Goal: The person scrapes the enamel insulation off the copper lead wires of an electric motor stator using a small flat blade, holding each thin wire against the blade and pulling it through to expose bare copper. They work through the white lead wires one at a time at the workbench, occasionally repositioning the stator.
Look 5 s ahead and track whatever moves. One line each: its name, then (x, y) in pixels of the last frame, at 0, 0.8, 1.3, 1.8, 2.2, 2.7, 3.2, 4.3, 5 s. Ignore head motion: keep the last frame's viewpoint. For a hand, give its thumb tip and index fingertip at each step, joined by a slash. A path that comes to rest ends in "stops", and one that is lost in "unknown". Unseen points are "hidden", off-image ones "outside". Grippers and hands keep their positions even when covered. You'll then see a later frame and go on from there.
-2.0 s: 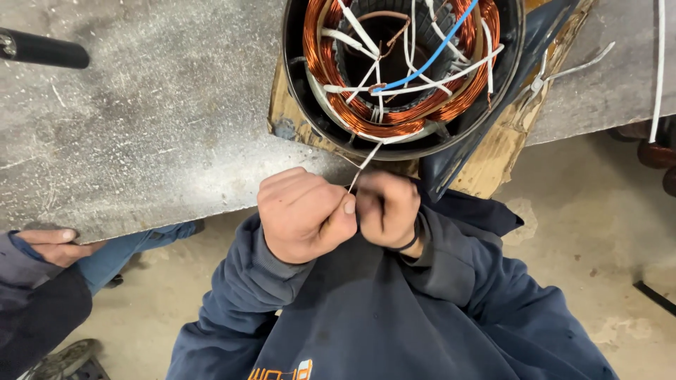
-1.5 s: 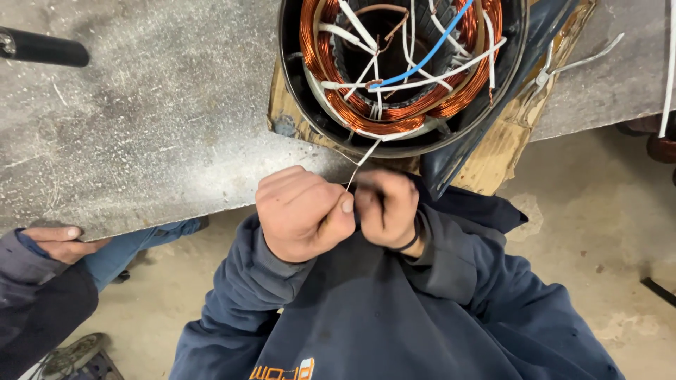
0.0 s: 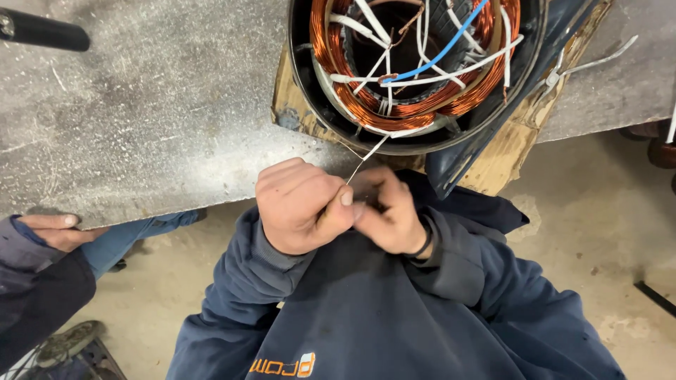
small flat metal blade: (361, 190) (352, 174) (367, 188) (384, 184) (395, 173) (398, 186) (396, 183) (399, 173) (399, 172)
left hand: (351, 190)/(339, 193) (344, 181)/(336, 181) (354, 196)/(337, 203) (362, 201)/(342, 207) (377, 193)/(365, 196) (378, 191)/(368, 196) (376, 190)/(364, 193) (371, 197)/(358, 201) (369, 198)/(357, 200)
right hand: (357, 200)/(360, 181) (371, 195)/(367, 173) (386, 201)/(386, 190) (409, 195)/(408, 184) (420, 185)/(418, 172) (423, 184)/(419, 172) (420, 185)/(418, 168) (426, 184)/(422, 172) (427, 185)/(422, 171)

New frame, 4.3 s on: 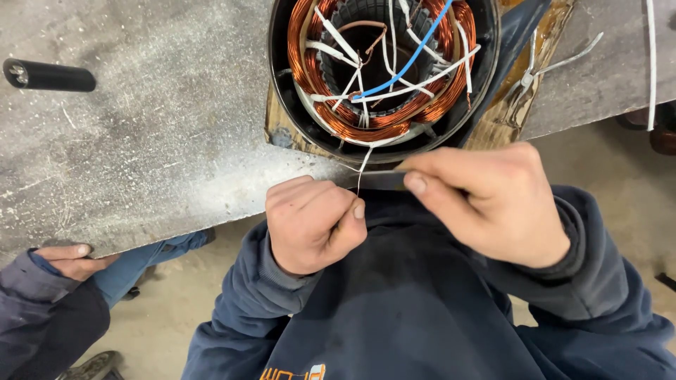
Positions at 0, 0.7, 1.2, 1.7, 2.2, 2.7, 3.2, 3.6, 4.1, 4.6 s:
small flat metal blade: (384, 180) (384, 180) (382, 192) (385, 197) (373, 206) (369, 197) (422, 263) (516, 205) (333, 187) (307, 192)
left hand: (362, 205)/(349, 210) (359, 206)/(348, 209) (356, 207)/(345, 210) (362, 209)/(350, 210) (351, 206)/(349, 212) (353, 200)/(349, 209) (342, 211)/(323, 219) (342, 211)/(328, 215) stops
right hand: (410, 189)/(407, 178) (412, 190)/(407, 177) (411, 193)/(404, 179) (421, 192)/(418, 180) (378, 229)/(372, 196) (372, 207)/(371, 190) (431, 262)/(425, 255) (516, 242)/(560, 209) (340, 188)/(334, 164) (315, 180)/(295, 173)

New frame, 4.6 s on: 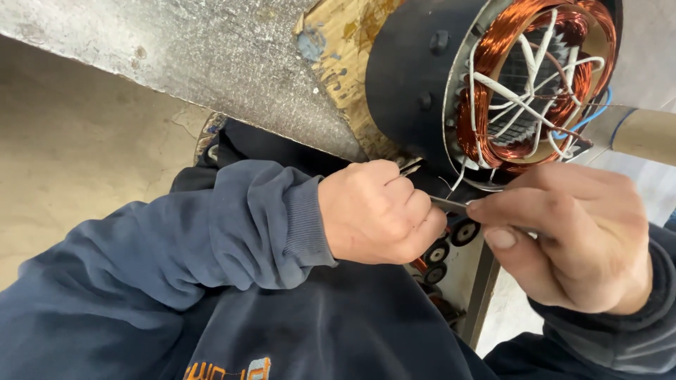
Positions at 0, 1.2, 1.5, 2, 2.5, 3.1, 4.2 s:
small flat metal blade: (470, 213) (465, 190) (453, 195) (602, 247) (416, 259) (442, 219) (457, 220)
left hand: (420, 222)/(407, 217) (413, 223)/(405, 215) (416, 222)/(406, 216) (422, 242)/(402, 236) (435, 228)/(414, 235) (441, 227)/(435, 231) (436, 221)/(427, 225)
right hand: (486, 208)/(496, 195) (485, 179)/(484, 168) (474, 198)/(475, 187) (633, 289)/(614, 282) (422, 268)/(413, 254) (441, 240)/(462, 229) (458, 237)/(486, 234)

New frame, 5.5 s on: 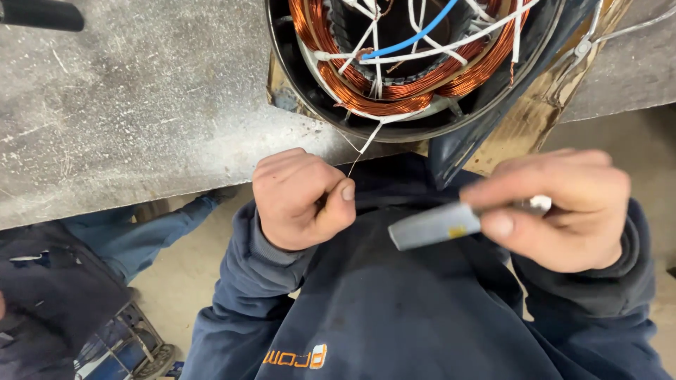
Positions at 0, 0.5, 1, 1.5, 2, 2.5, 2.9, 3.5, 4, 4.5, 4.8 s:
small flat metal blade: (449, 223) (408, 300) (374, 177) (373, 175) (376, 175) (478, 196) (527, 131) (522, 127) (520, 124) (517, 130) (515, 133)
left hand: (351, 184)/(336, 190) (351, 177)/(346, 176) (348, 176)/(338, 181) (349, 183)/(332, 188) (351, 188)/(334, 190) (339, 187)/(319, 171) (373, 166)/(352, 145) (339, 165)/(336, 158) (348, 171)/(333, 178) (268, 236)/(257, 239) (340, 170)/(341, 193)
right hand: (499, 197)/(485, 177) (427, 317)/(402, 298) (384, 190)/(388, 168) (392, 178)/(393, 161) (398, 174)/(398, 157) (482, 210)/(484, 201) (546, 145)/(547, 131) (532, 137)/(531, 125) (530, 134)/(528, 121) (526, 137)/(524, 125) (521, 139)/(522, 120)

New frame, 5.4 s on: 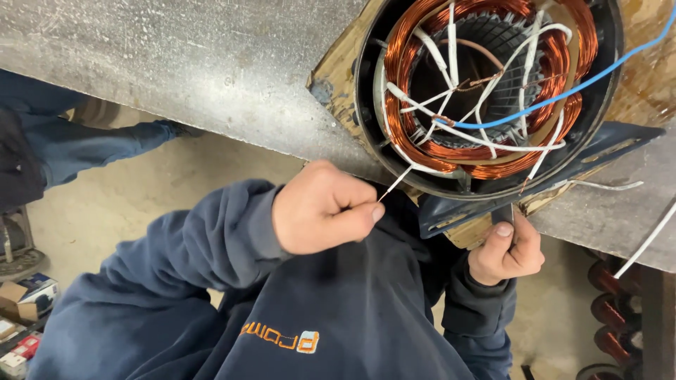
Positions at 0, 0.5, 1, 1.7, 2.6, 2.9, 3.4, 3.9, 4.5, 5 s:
small flat metal blade: (503, 214) (491, 215) (491, 212) (483, 208) (492, 202) (501, 206) (585, 233) hidden hidden (615, 118)
motor stator with copper windings and lead wires: (488, 80) (488, 80) (488, 80) (488, 80) (488, 80) (488, 80) (488, 80) (488, 80) (478, 116) (471, 118)
left hand: (377, 219)/(350, 230) (360, 195)/(335, 195) (376, 193)/(347, 201) (378, 207)/(346, 193) (338, 231)/(304, 230) (402, 236)/(375, 202) (350, 283)/(328, 285) (359, 177)/(336, 179) (385, 190)/(358, 85) (373, 165)/(355, 75)
right hand: (508, 223)/(511, 208) (493, 224)/(502, 212) (495, 219)/(500, 208) (486, 215)/(491, 207) (496, 216)/(502, 207) (503, 221)/(508, 212) (578, 251)/(588, 244) (628, 153)/(643, 125) (656, 180)/outside (532, 210)/(574, 186)

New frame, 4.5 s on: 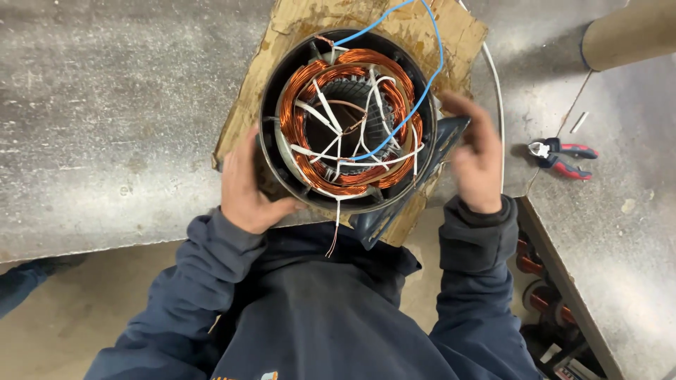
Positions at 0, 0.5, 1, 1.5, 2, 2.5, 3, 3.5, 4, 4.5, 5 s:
motor stator with copper windings and lead wires: (348, 120) (342, 123) (336, 122) (340, 129) (326, 116) stops
silver metal pliers: (428, 156) (428, 156) (428, 156) (428, 156) (428, 156) (428, 156) (433, 152) (431, 162) (383, 270) (371, 238) (377, 233)
left hand: (306, 205)/(255, 125) (288, 185)/(250, 120) (261, 166)/(246, 126) (261, 166)/(248, 133) (290, 247)/(297, 243) (366, 219)/(387, 200) (363, 207)/(390, 196) (382, 227)/(389, 203) (366, 223)/(378, 213) (364, 228)/(379, 208) (367, 232)/(378, 210)
right hand: (466, 132)/(465, 99) (412, 178)/(432, 155) (388, 216)/(413, 188) (367, 214)/(383, 205) (396, 226)/(413, 220) (409, 228)/(415, 227) (433, 165)/(438, 138) (435, 169)/(436, 156) (379, 290)/(370, 290) (363, 253)/(347, 251) (366, 245)/(354, 256)

